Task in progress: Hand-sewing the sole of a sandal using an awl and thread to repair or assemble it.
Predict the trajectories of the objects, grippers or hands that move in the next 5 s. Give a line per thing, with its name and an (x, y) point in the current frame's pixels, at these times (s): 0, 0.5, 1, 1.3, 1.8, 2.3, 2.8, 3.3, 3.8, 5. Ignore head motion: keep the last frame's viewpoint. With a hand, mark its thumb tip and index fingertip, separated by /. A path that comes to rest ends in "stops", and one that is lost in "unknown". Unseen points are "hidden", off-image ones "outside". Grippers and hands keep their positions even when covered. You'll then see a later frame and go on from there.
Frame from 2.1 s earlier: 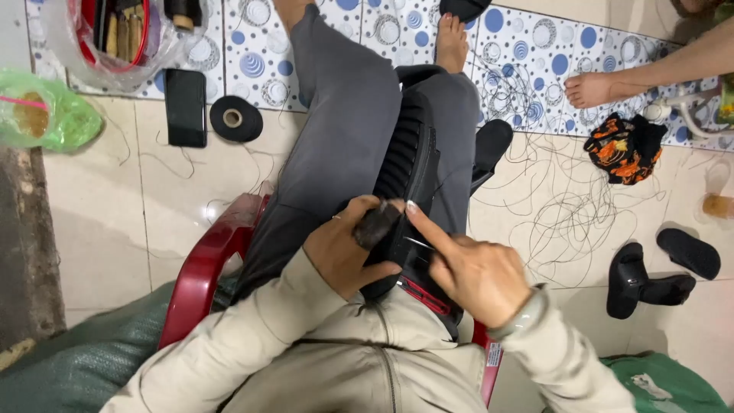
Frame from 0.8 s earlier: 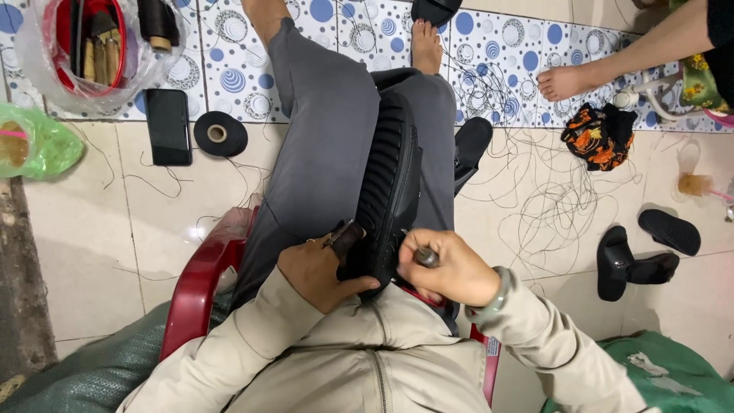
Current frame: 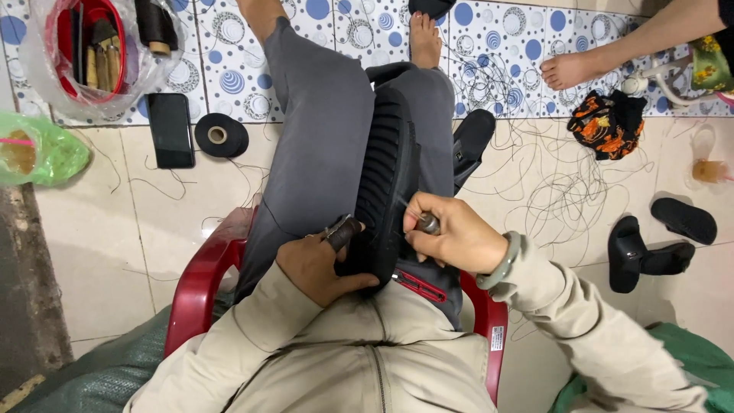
wooden-handled awl: (425, 223) (430, 235) (531, 216) (429, 244) (420, 213) (395, 223) (414, 231) (404, 223) (402, 224) (419, 240)
black sewing thread: (398, 218) (398, 239) (361, 219) (339, 207) (303, 188) (262, 175) (262, 175) (262, 175) hidden (285, 220)
left hand: (360, 282)/(348, 230) (374, 280)/(352, 224) (351, 241)/(377, 229) (314, 40)/(358, 54) (220, 130)/(173, 128) (380, 264)/(374, 165) (382, 268)/(380, 170) (374, 264)/(375, 165) (357, 259)/(343, 231) (375, 274)/(363, 215)
right hand: (409, 238)/(407, 232) (399, 250)/(410, 234) (533, 216)/(527, 178) (403, 236)/(426, 249) (435, 240)/(421, 209) (421, 242)/(400, 215) (414, 248)/(402, 201) (395, 238)/(406, 190) (397, 234)/(390, 191) (416, 256)/(423, 254)

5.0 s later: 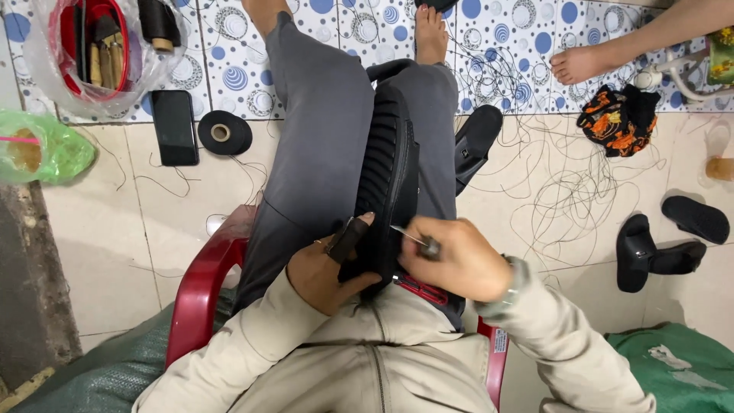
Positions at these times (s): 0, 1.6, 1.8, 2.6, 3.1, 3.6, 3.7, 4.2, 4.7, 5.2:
black ribbed-sole sandal: (388, 189) (396, 205) (396, 205) (395, 216) (382, 204) (382, 203) (381, 203) (382, 201) (387, 207) (387, 196)
wooden-handled awl: (422, 244) (454, 245) (451, 242) (407, 159) (400, 237) (398, 232) (398, 232) (407, 234) stops
black sewing thread: (287, 223) hidden hidden (278, 241) hidden hidden hidden hidden hidden hidden
right hand: (418, 261)/(426, 259) (429, 239)/(451, 255) (427, 237)/(445, 252) (391, 165)/(388, 142) (432, 258)/(404, 232) (429, 253)/(405, 222) (430, 252)/(403, 222) (459, 248)/(404, 222) (411, 248)/(414, 212) (408, 246)/(408, 203)

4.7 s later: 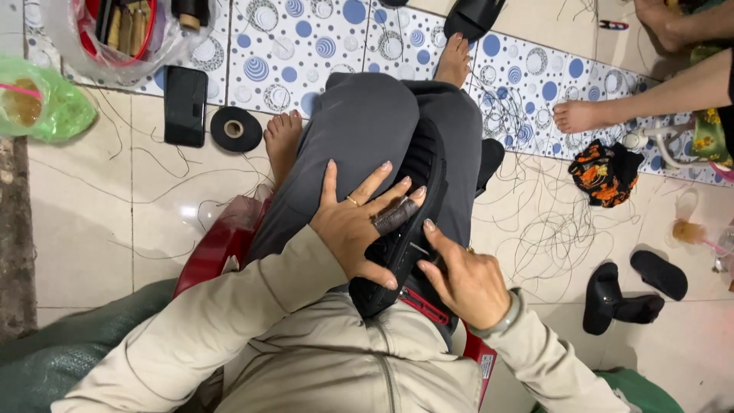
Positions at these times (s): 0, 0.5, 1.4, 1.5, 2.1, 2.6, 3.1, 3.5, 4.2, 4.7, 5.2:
black ribbed-sole sandal: (405, 221) (412, 211) (418, 211) (412, 214) (402, 223) (407, 216) (407, 216) (405, 220) (405, 223) (408, 220) (413, 215)
wooden-handled awl: (428, 254) (429, 253) (483, 304) (488, 267) (668, 330) (465, 271) (504, 261) (436, 238) (454, 258) (436, 244) (438, 251)
black sewing thread: hidden hidden (457, 255) (450, 252) hidden hidden hidden (307, 197) hidden hidden hidden
left hand: (401, 293)/(420, 194) (385, 316)/(388, 295) (408, 285)/(415, 253) (394, 297)/(388, 251) (367, 297)/(361, 223) (445, 53)/(458, 71) (311, 65)/(294, 98) (407, 277)/(429, 181) (404, 280)/(431, 187) (408, 278)/(430, 180) (399, 309)/(413, 309)
right hand: (422, 264)/(431, 230) (424, 262)/(431, 221) (473, 303)/(477, 317) (468, 264)/(483, 286) (710, 333)/(713, 325) (436, 263)/(454, 274) (493, 266)/(491, 234) (458, 263)/(437, 239) (454, 275)/(448, 227) (422, 257)/(435, 210) (429, 260)/(439, 213)

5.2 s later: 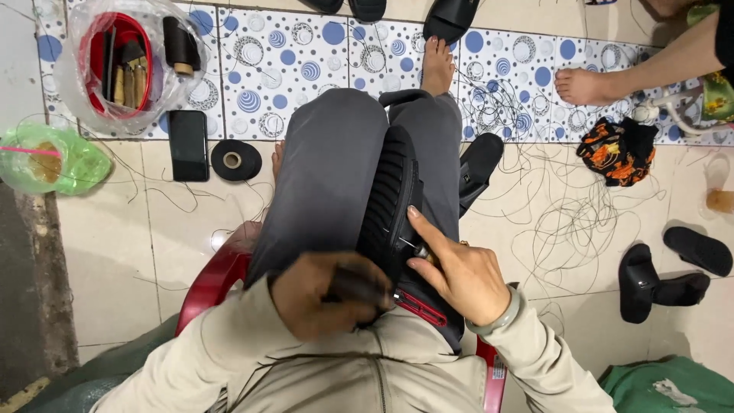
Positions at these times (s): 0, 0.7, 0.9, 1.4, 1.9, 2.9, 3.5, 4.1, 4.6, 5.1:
wooden-handled awl: (420, 250) (511, 289) (468, 282) (423, 262) (457, 266) (411, 233) (443, 250) (423, 236) (415, 238) (440, 247)
black sewing thread: hidden (446, 233) (441, 240) (306, 234) (437, 206) (285, 221) (285, 221) hidden hidden hidden
left hand: (374, 311)/(389, 309) (403, 260)/(401, 207) (396, 278)/(393, 247) (397, 294)/(393, 218) (390, 208)/(412, 201) (389, 267)/(397, 182) (393, 271)/(403, 183) (394, 272)/(400, 181) (375, 254)/(384, 258) (416, 250)/(398, 204)
right hand: (414, 261)/(416, 213) (498, 286)/(480, 254) (475, 289)/(460, 304) (409, 277)/(411, 272) (447, 271)/(440, 234) (439, 254)/(419, 229) (443, 262)/(411, 230) (412, 248)/(410, 205) (414, 244)/(399, 208) (436, 252)/(419, 212)

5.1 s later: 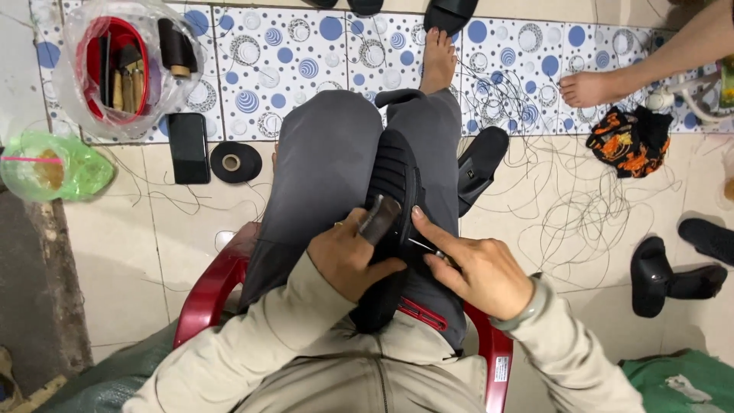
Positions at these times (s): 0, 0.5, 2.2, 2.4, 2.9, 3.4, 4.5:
wooden-handled awl: (436, 254) (471, 269) (440, 254) (447, 247) (407, 231) (452, 246) hidden
black sewing thread: hidden (309, 217) hidden hidden (287, 189) (287, 189) hidden
left hand: (411, 257)/(391, 211) (389, 298)/(381, 260) (350, 26)/(382, 41) (340, 5)/(366, 22) (387, 263)/(387, 177) (396, 267)/(399, 176) (374, 300)/(376, 291)
right hand: (432, 259)/(414, 218) (493, 258)/(464, 262) (422, 243)/(441, 258) (430, 236)/(442, 246) (436, 254)/(417, 227) (451, 256)/(417, 232) (419, 242)/(391, 207)

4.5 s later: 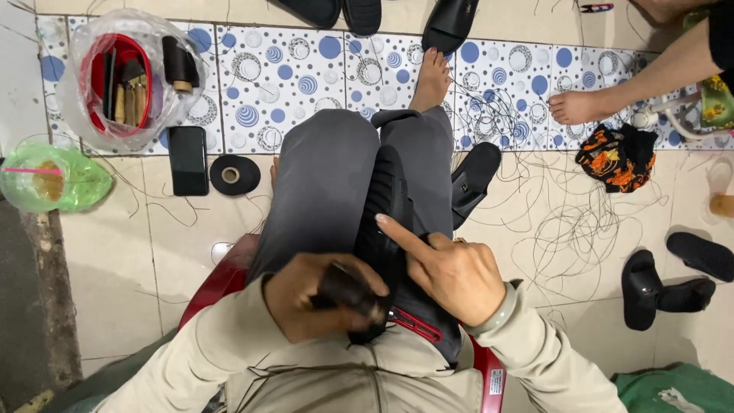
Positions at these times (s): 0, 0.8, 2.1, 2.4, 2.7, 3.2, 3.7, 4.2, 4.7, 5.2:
black ribbed-sole sandal: (383, 235) (384, 238) (391, 238) (387, 241) (389, 244) (394, 217) (378, 244) stops
wooden-handled awl: hidden (420, 247) (427, 251) (466, 306) (456, 244) (431, 268) outside (448, 288) (466, 271) (398, 264)
black sewing thread: hidden hidden hidden (437, 242) (307, 233) (289, 260) (344, 271) (411, 285) (326, 261) (268, 245)
left hand: (372, 310)/(373, 301) (370, 246)/(379, 196) (398, 264)/(398, 202) (382, 260)/(389, 232) (409, 284)/(371, 208) (406, 269)/(383, 209) (389, 300)/(362, 262) (361, 195)/(369, 210) (285, 72)/(295, 82) (381, 285)/(384, 203)
right hand: (414, 254)/(387, 220) (413, 253)/(408, 220) (448, 270)/(425, 226) (479, 306)/(461, 305) (437, 241)/(442, 234) (421, 280)/(423, 271) outside (422, 292)/(429, 291) (441, 275)/(444, 255) (421, 287)/(404, 259)

